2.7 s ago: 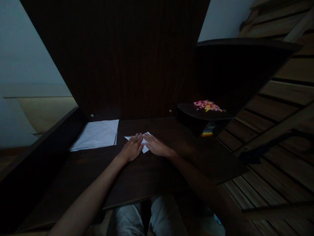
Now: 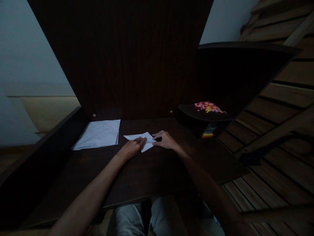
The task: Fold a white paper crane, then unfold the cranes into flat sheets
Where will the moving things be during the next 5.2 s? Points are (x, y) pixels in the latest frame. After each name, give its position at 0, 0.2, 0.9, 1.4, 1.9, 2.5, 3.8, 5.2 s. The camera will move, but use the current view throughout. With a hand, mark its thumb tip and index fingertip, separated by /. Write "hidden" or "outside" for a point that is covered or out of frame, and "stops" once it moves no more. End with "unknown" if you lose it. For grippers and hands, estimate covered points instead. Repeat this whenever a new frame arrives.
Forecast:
folded white origami paper: (144, 140) (144, 140) (144, 134) (144, 130) (139, 137) (135, 133) stops
left hand: (140, 146)/(147, 140) (139, 146)/(147, 141) (137, 141)/(147, 136) (141, 137)/(133, 124) (141, 134)/(138, 134) (133, 129)/(130, 130) (132, 128)/(129, 130) (132, 128)/(126, 134)
right hand: (153, 144)/(152, 140) (151, 142)/(151, 139) (152, 137)/(152, 129) (152, 136)/(153, 132) (146, 144)/(146, 140) (147, 142)/(146, 133) (150, 136)/(150, 134) (149, 139)/(150, 135)

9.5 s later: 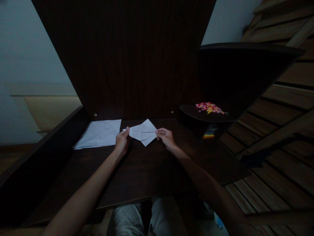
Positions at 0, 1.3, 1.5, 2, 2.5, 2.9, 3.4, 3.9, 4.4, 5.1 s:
folded white origami paper: (142, 132) (146, 143) (146, 144) (146, 141) (146, 144) (147, 146) (147, 145) (147, 144) (147, 139) (147, 135)
left hand: (131, 127)/(131, 132) (144, 141)/(144, 139) (144, 141)/(144, 141) (144, 138)/(144, 138) (146, 141)/(145, 140) (146, 144)/(146, 145) (147, 143)/(148, 143) (146, 140)/(147, 141) (143, 136)/(142, 136) (142, 141)/(149, 134)
right hand: (155, 132)/(156, 133) (151, 136)/(151, 138) (151, 137)/(151, 139) (149, 138)/(150, 140) (148, 140)/(150, 142) (148, 143)/(147, 143) (148, 142)/(147, 141) (148, 141)/(147, 140) (150, 136)/(150, 138) (151, 134)/(147, 135)

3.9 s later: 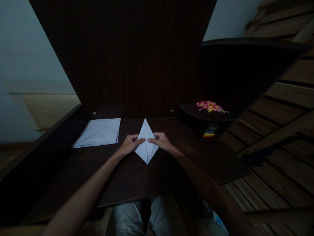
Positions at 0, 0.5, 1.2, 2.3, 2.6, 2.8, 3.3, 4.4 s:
folded white origami paper: (146, 143) (147, 138) (147, 134) (149, 142) (149, 146) (150, 149) (150, 153) (150, 150)
left hand: (146, 139)/(146, 140) (143, 135)/(141, 134) (142, 140)/(148, 133) (145, 142)/(145, 132) (148, 142)/(148, 136) (149, 144)/(149, 139) (150, 148)/(150, 144) (149, 145)/(149, 142)
right hand: (147, 140)/(146, 138) (150, 135)/(149, 136) (151, 133)/(147, 133) (151, 135)/(149, 132) (149, 137)/(149, 136) (150, 137)/(149, 135) (152, 133)/(149, 132) (151, 135)/(150, 136)

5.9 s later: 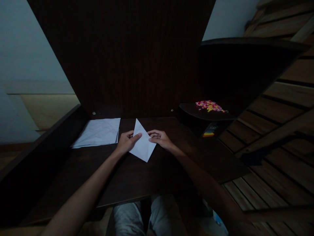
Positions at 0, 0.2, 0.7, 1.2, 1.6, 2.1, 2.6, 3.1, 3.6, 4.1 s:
folded white origami paper: (142, 142) (143, 140) (146, 136) (144, 140) stops
left hand: (143, 135)/(141, 136) (142, 134)/(141, 134) (140, 139)/(140, 131) (138, 146)/(142, 137) (141, 151)/(141, 140) (141, 146)/(140, 139) (145, 148)/(145, 138) (145, 149)/(145, 138) (142, 153)/(142, 138) (139, 145)/(142, 140)
right hand: (149, 140)/(147, 135) (150, 137)/(149, 131) (153, 135)/(151, 132) (153, 142)/(148, 137) (152, 146)/(146, 137) (151, 147)/(146, 137) (145, 144)/(143, 136) (144, 143)/(141, 135) (151, 149)/(144, 136) (151, 148)/(144, 136)

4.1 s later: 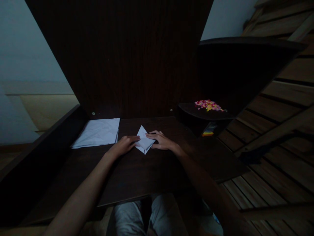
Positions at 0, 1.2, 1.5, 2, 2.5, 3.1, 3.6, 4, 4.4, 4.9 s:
left hand: (138, 144)/(142, 140) (136, 139)/(140, 130) (137, 139)/(140, 130) (137, 139)/(139, 128) (138, 141)/(138, 128) (140, 141)/(139, 129) (142, 143)/(140, 126) stops
right hand: (150, 148)/(144, 136) (151, 137)/(147, 131) (151, 137)/(148, 133) (150, 139)/(143, 136) (149, 140)/(143, 135) (147, 140)/(143, 131) (146, 140)/(143, 130) (146, 140)/(143, 128) (145, 142)/(143, 128) (145, 143)/(143, 127)

